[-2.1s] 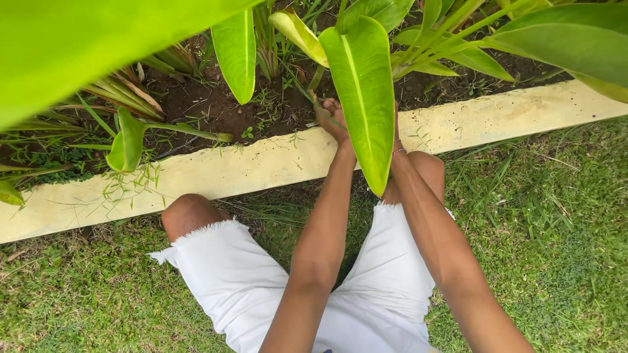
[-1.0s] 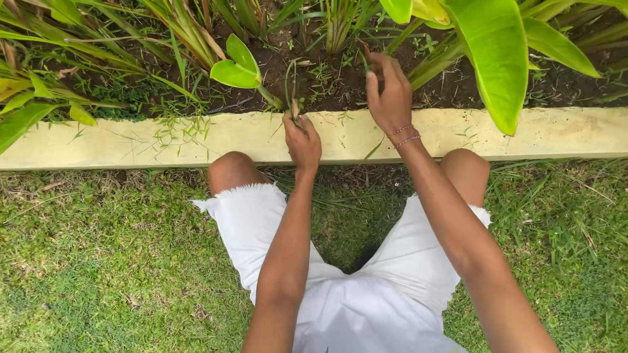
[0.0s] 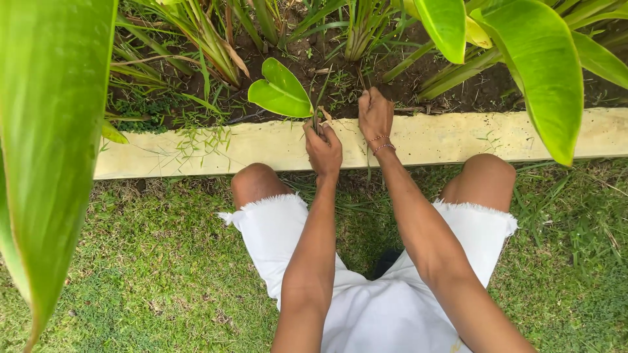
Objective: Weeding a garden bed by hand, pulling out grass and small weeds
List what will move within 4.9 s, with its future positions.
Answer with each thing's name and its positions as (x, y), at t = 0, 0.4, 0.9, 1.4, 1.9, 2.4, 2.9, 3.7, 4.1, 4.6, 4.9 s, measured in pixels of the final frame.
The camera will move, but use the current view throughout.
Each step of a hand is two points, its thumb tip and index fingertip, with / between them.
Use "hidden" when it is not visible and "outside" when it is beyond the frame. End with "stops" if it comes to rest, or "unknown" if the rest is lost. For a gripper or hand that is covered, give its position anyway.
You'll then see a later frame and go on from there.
bunch of long grass and weeds: (317, 114) (304, 108) (332, 120) (334, 121) (335, 123) (335, 121) (331, 120) (330, 116) (333, 120) (338, 124) (337, 114)
tuft of green grass blades: hidden hidden hidden hidden hidden (384, 42) (386, 99) (360, 87) (345, 19) (331, 44) (361, 83)
left hand: (322, 127)/(318, 121) (315, 122)/(310, 117) (347, 129)/(335, 123) (340, 130)/(336, 127) (343, 132)/(338, 129) (344, 132)/(338, 128) (336, 131)/(332, 130) (340, 126)/(331, 118) (342, 124)/(332, 114) (346, 124)/(337, 121) (348, 130)/(338, 119)
right hand: (368, 94)/(363, 107) (341, 142)/(341, 159) (358, 118)/(354, 104) (377, 58)/(404, 41) (389, 42)/(377, 51) (381, 50)/(378, 69) (369, 128)/(358, 146) (361, 117)/(352, 116) (341, 37)/(343, 32) (336, 58)/(335, 70) (370, 103)/(365, 118)

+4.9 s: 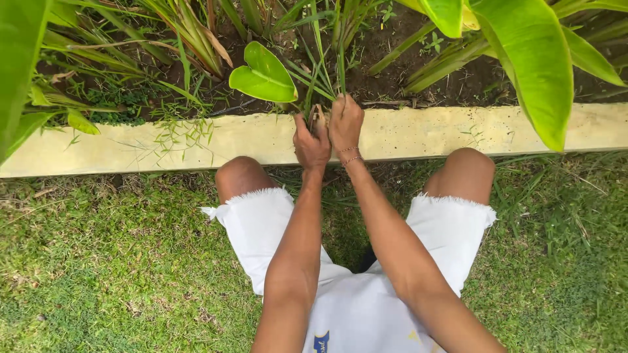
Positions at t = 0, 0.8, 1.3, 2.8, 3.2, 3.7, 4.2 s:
bunch of long grass and weeds: (312, 106) (399, 185) (343, 199) (367, 200) stops
short dry stalk: hidden hidden hidden (391, 162) (355, 218) stops
left hand: (320, 121)/(311, 111) (398, 201)/(392, 191) (333, 228)/(332, 218) (377, 189)/(375, 186) (345, 169)/(340, 157) (352, 165)/(319, 145) (356, 167)/(322, 143)
right hand: (341, 94)/(337, 109) (367, 214)/(362, 209) (342, 237)/(339, 232) (425, 174)/(423, 174) (393, 122)/(394, 102) (374, 108)/(373, 111) (369, 145)/(370, 149)

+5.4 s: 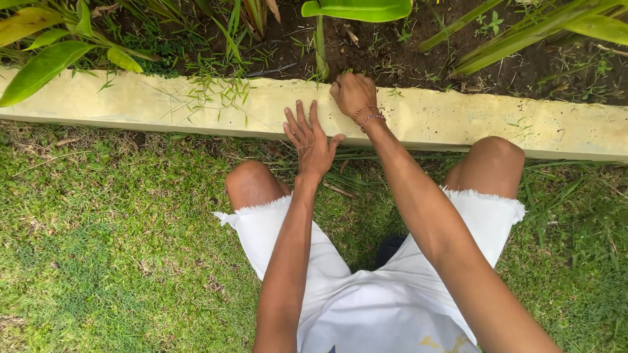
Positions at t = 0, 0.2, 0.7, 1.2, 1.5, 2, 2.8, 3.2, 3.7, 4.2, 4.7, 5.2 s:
left hand: (347, 133)/(315, 101) (347, 133)/(315, 101) (347, 134)/(315, 101) (348, 133)/(315, 102) (348, 131)/(313, 100) (332, 95)/(307, 83) (317, 85)/(318, 87) (361, 126)/(364, 122) (319, 154)/(316, 145) (317, 171)/(302, 151) (257, 144)/(242, 126) (230, 117)/(220, 97)
right hand: (336, 84)/(341, 94) (333, 104)/(342, 115) (375, 170)/(379, 170) (396, 87)/(404, 98) (386, 113)/(392, 130) (364, 196)/(361, 183) (363, 194)/(360, 185) (373, 181)/(370, 171) (324, 141)/(318, 136) (307, 105)/(307, 94) (320, 136)/(314, 122) (296, 171)/(301, 151)

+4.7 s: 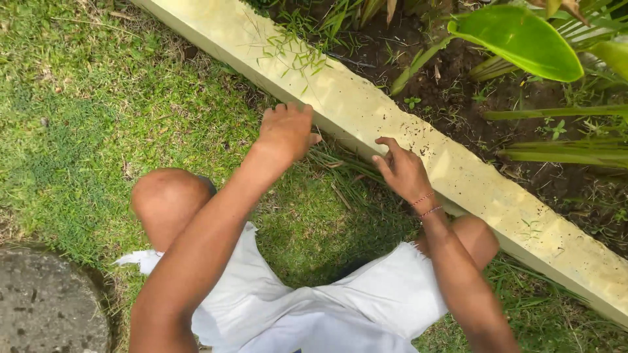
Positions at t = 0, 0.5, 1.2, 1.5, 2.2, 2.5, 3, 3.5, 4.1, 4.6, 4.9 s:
broad-bladed grass weed: (339, 18) (339, 18) (339, 18) (339, 18) (339, 18) (339, 18) (304, 17) (291, 14) hidden hidden hidden
left hand: (319, 139)/(311, 113) (308, 101)/(306, 74) (288, 116)/(287, 116) (212, 77)/(214, 66) (219, 88)/(226, 59) (231, 88)/(241, 60) (225, 90)/(230, 66) (230, 81)/(231, 46) (218, 69)/(224, 41) (233, 85)/(239, 55) (235, 85)/(241, 56)
right hand: (378, 160)/(379, 142) (342, 184)/(354, 166) (318, 197)/(319, 200) (328, 161)/(339, 143) (340, 110)/(361, 79) (321, 90)/(355, 67) (323, 42)/(315, 53) (314, 53)/(305, 69) (260, 78)/(275, 77) (311, 64)/(327, 79) (309, 60)/(309, 74)

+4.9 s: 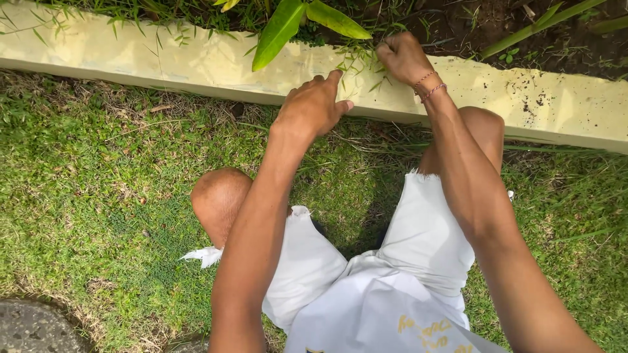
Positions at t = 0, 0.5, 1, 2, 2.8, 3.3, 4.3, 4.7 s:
wispy small-leaved weed: (363, 61) (362, 57) (355, 85) (343, 135) hidden hidden hidden hidden
left hand: (346, 106)/(334, 78) (331, 107)/(326, 76) (340, 107)/(328, 82) (317, 108)/(318, 85) (340, 101)/(327, 78) (342, 92)/(322, 74) (347, 104)/(330, 83) (348, 103)/(330, 84)
right hand: (382, 50)/(386, 64) (348, 104)/(355, 91) (346, 51)/(359, 24) (356, 141)/(355, 135) (395, 19)/(392, 16) (350, 111)/(346, 101) (389, 6)/(392, 9) (393, 27)/(398, 34)

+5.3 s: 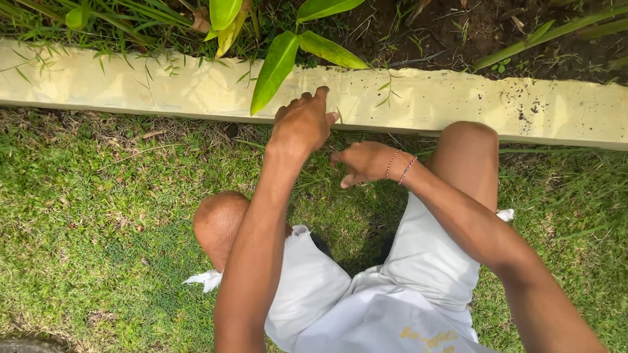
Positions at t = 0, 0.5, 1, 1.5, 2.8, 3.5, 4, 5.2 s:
left hand: (328, 118)/(319, 94) (335, 118)/(322, 96) (337, 117)/(322, 94) (323, 113)/(312, 88) (338, 104)/(326, 84) (340, 106)/(329, 83) (344, 103)/(328, 82) (344, 112)/(325, 100)
right hand: (346, 183)/(347, 168) (361, 62)/(390, 67) (379, 54)/(381, 61) (349, 122)/(351, 125) outside outside/(343, 8) outside/(341, 18) (358, 23)/(354, 38)

